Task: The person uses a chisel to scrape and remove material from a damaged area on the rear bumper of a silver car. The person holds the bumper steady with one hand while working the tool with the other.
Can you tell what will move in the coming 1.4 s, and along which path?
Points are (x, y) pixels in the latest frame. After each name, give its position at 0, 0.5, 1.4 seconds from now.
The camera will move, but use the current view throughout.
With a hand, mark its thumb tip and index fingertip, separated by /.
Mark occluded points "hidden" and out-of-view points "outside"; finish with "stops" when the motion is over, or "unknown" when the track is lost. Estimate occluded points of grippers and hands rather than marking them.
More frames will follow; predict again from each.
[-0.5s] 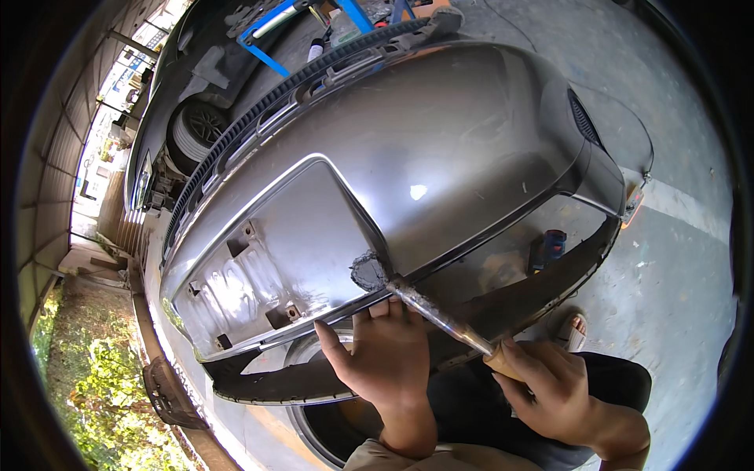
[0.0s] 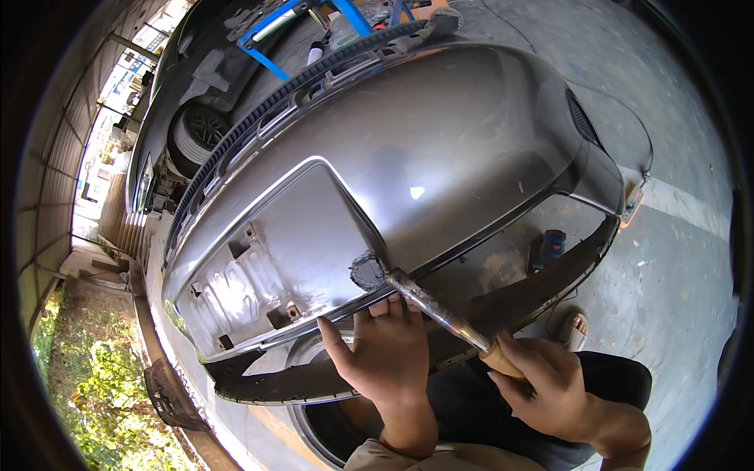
metal chisel-like tool with wooden handle: (459, 329) (465, 329) (479, 326)
right hand: (495, 373)/(503, 335) (502, 368)/(504, 338) (529, 355)/(522, 337)

